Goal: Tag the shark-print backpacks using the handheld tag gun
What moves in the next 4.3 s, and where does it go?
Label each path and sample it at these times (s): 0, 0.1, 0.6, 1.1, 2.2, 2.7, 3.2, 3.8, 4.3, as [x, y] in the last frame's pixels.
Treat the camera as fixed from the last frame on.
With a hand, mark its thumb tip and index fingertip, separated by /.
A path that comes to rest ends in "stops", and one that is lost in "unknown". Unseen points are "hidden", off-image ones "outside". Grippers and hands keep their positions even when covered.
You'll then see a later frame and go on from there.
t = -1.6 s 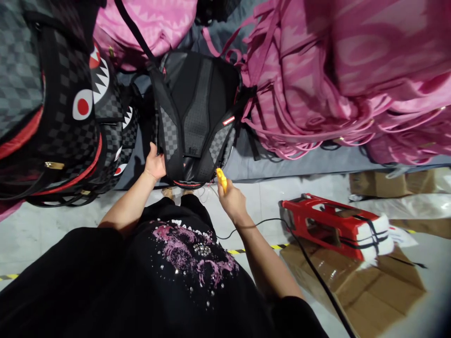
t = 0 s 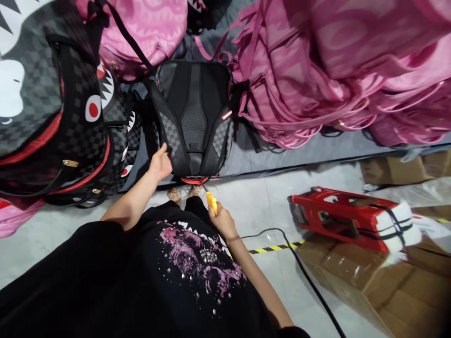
yellow tag gun: [211, 202] [211, 204] [222, 201] [236, 203] hidden hidden [241, 172] [236, 163] [223, 151]
black checkered shark backpack: [193, 118] [193, 121] [198, 125] [206, 133] [215, 123] [203, 118] [200, 116] [210, 110] [222, 104]
left hand: [166, 145]/[177, 150] [173, 154]/[171, 150] [200, 163]/[204, 149] [225, 194]/[221, 192] [250, 127]/[235, 131] [216, 91]/[208, 103] [197, 82]/[186, 92] [219, 80]/[203, 90] [224, 71]/[208, 82]
right hand: [210, 208]/[212, 208] [210, 208]/[212, 207] [222, 210]/[221, 205] [239, 209]/[237, 204] unknown

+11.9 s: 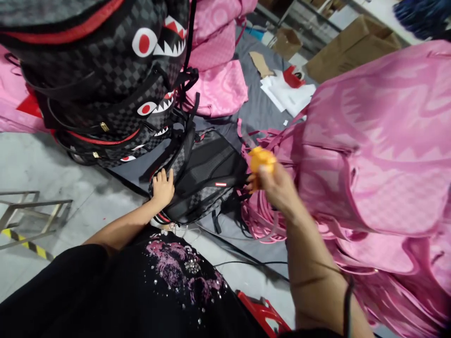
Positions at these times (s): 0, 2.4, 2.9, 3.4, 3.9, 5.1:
yellow tag gun: [261, 161] [211, 254] [192, 222] [194, 222] [195, 229] hidden
black checkered shark backpack: [201, 177] hidden [205, 175] [209, 174] [208, 170] [206, 173]
right hand: [249, 164]/[246, 164] [210, 257]/[213, 256] [188, 227]/[194, 226] [190, 225]/[196, 224] [190, 235]/[192, 237] unknown

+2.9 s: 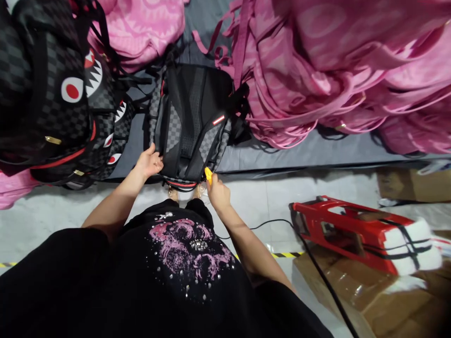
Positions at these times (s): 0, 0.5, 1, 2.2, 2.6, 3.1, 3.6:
yellow tag gun: [209, 176] [211, 175] [215, 180] hidden [196, 206] [193, 215] [205, 200]
black checkered shark backpack: [190, 124] [193, 120] [189, 116] [187, 120] [186, 121] [165, 99] [170, 118]
left hand: [153, 144]/[164, 149] [153, 142]/[168, 145] [149, 140]/[164, 144] [153, 143]/[166, 150] [185, 176]/[197, 157] [154, 148]/[153, 139] [181, 197]/[186, 181]
right hand: [208, 182]/[213, 179] [208, 180]/[214, 176] [213, 188]/[217, 188] unknown

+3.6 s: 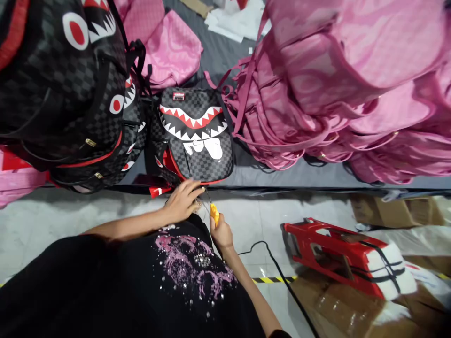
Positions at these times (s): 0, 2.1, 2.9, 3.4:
yellow tag gun: [214, 213] hidden [231, 158] [220, 168]
black checkered shark backpack: [194, 136] [204, 124] [210, 129] [215, 126]
left hand: [196, 207]/[202, 192] [210, 84]/[197, 102] [217, 87]/[205, 104] [224, 90]/[211, 102]

